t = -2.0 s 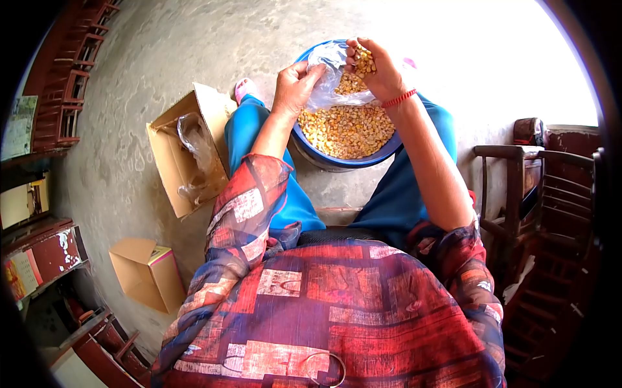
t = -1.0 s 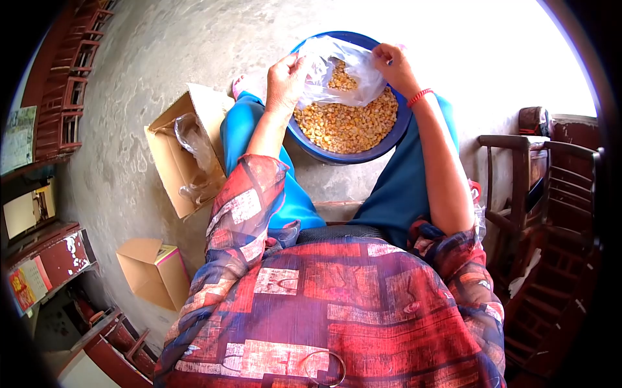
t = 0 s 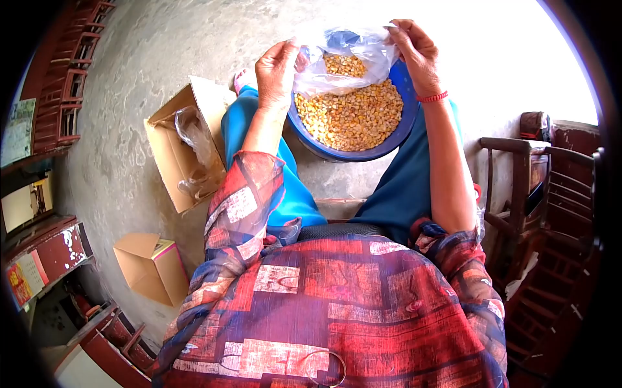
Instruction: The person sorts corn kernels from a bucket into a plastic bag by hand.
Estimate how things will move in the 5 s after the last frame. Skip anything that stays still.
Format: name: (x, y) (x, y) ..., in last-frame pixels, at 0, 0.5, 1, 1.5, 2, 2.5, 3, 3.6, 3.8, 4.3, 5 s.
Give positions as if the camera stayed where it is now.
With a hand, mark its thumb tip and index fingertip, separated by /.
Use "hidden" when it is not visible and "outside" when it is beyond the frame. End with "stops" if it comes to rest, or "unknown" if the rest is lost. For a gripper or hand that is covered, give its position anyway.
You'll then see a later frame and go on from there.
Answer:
left hand: (297, 43)/(305, 44) (296, 50)/(291, 39) (302, 51)/(296, 34) (298, 51)/(291, 36) (288, 47)/(293, 46) (291, 51)/(293, 49) (300, 52)/(292, 39) (299, 52)/(297, 45) (296, 48)/(297, 46) (302, 53)/(299, 40) (298, 50)/(304, 51)
right hand: (394, 32)/(389, 24) (384, 38)/(380, 36) (396, 29)/(391, 27) (404, 29)/(398, 27) (397, 28)/(389, 27) (398, 28)/(390, 30) (399, 31)/(392, 33) (396, 31)/(389, 33) (393, 32)/(386, 34) (393, 33)/(385, 35) (381, 35)/(393, 13)

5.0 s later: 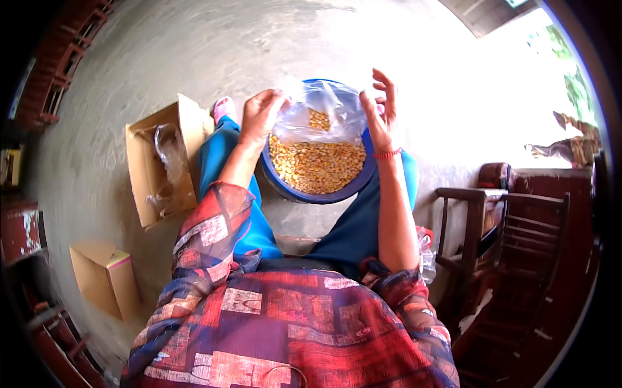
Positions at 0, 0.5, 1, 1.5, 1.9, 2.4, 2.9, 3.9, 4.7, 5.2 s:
clear plastic bag with corn kernels: (319, 115) (317, 114) (320, 119) (315, 120) (317, 119) (305, 120) (313, 109) (321, 122) (322, 117) (314, 117)
left hand: (284, 96)/(288, 98) (288, 97)/(288, 82) (285, 101)/(296, 90) (292, 96)/(297, 101) (288, 90)/(296, 99) (290, 91)/(300, 96) (291, 94)/(294, 95) (298, 126)/(297, 76) (297, 131)/(310, 98) (294, 133)/(303, 91)
right hand: (359, 95)/(373, 76) (363, 99)/(358, 91) (374, 100)/(369, 91) (342, 114)/(345, 96) (382, 90)/(377, 83) (297, 175)/(286, 169) (325, 125)/(327, 118) (297, 181)/(301, 178) (332, 123)/(325, 135) (343, 105)/(331, 102)

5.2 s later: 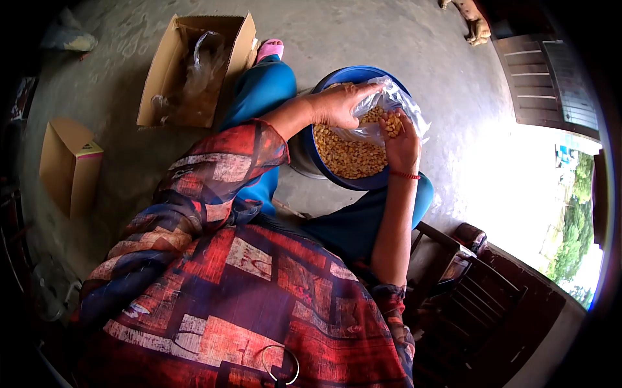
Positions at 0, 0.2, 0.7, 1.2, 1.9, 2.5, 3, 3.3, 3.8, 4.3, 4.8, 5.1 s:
left hand: (355, 116)/(385, 85) (355, 116)/(384, 86) (353, 110)/(383, 81) (350, 104)/(381, 89) (355, 106)/(378, 82) (351, 113)/(376, 95) (351, 110)/(376, 86) (351, 111)/(376, 87) unknown
right hand: (406, 118)/(396, 108) (401, 116)/(396, 104) (346, 153)/(337, 158) (322, 161)/(322, 156) (331, 157)/(333, 164) (402, 122)/(393, 114) (360, 140)/(347, 145) (332, 150)/(329, 137) (320, 157)/(325, 159) (338, 151)/(338, 160) (405, 117)/(397, 111) (404, 117)/(398, 106)

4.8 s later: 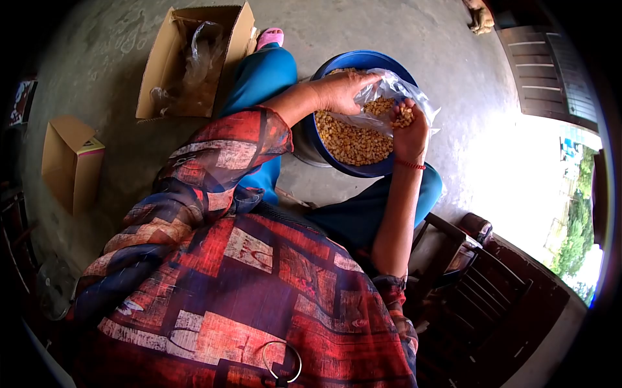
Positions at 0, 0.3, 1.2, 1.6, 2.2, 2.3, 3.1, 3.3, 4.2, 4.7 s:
right hand: (413, 103)/(405, 98) (412, 103)/(406, 93) (324, 143)/(330, 145) (330, 137)/(327, 141) (409, 106)/(403, 102) (412, 106)/(403, 99) (325, 139)/(317, 123) (327, 142)/(318, 127) (348, 134)/(344, 143) (406, 104)/(399, 89)

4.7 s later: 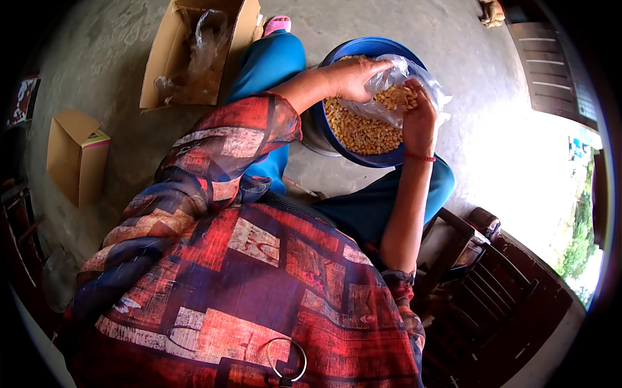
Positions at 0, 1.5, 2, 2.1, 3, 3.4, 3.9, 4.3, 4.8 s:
left hand: (369, 92)/(392, 65) (368, 98)/(386, 81) (367, 93)/(386, 76) (366, 93)/(386, 76) (372, 69)/(388, 54) (369, 67)/(382, 53) (376, 73)/(388, 58) (387, 55)/(400, 51) (375, 61)/(392, 45)
right hand: (420, 94)/(413, 78) (334, 134)/(338, 134) (341, 129)/(341, 136) (343, 128)/(342, 140) (385, 107)/(389, 92) (397, 123)/(387, 101) (385, 104)/(382, 102) (448, 107)/(438, 93) (428, 113)/(431, 106)

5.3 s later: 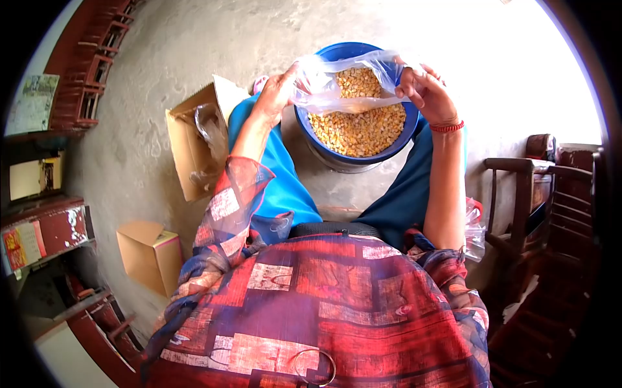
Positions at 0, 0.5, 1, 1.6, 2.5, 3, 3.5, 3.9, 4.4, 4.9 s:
clear plastic bag with corn kernels: (352, 84) (359, 80) (357, 84) (353, 77) (352, 84) (348, 53) (353, 96) (348, 79) (355, 92) (360, 97)
left hand: (300, 67)/(310, 87) (306, 82)/(311, 79) (292, 81)/(294, 81) (277, 73)/(282, 59) (309, 81)/(319, 82) (342, 110)/(325, 68) (335, 101)/(332, 98) (338, 97)/(324, 73) (347, 107)/(340, 89) (334, 94)/(339, 83)
right hand: (419, 77)/(400, 63) (430, 70)/(410, 54) (409, 82)/(394, 56) (397, 76)/(402, 49) (338, 101)/(332, 102) (320, 8)/(307, 4) (363, 58)/(348, 48) (326, 51)/(301, 11) (347, 98)/(337, 88) (345, 123)/(343, 113)

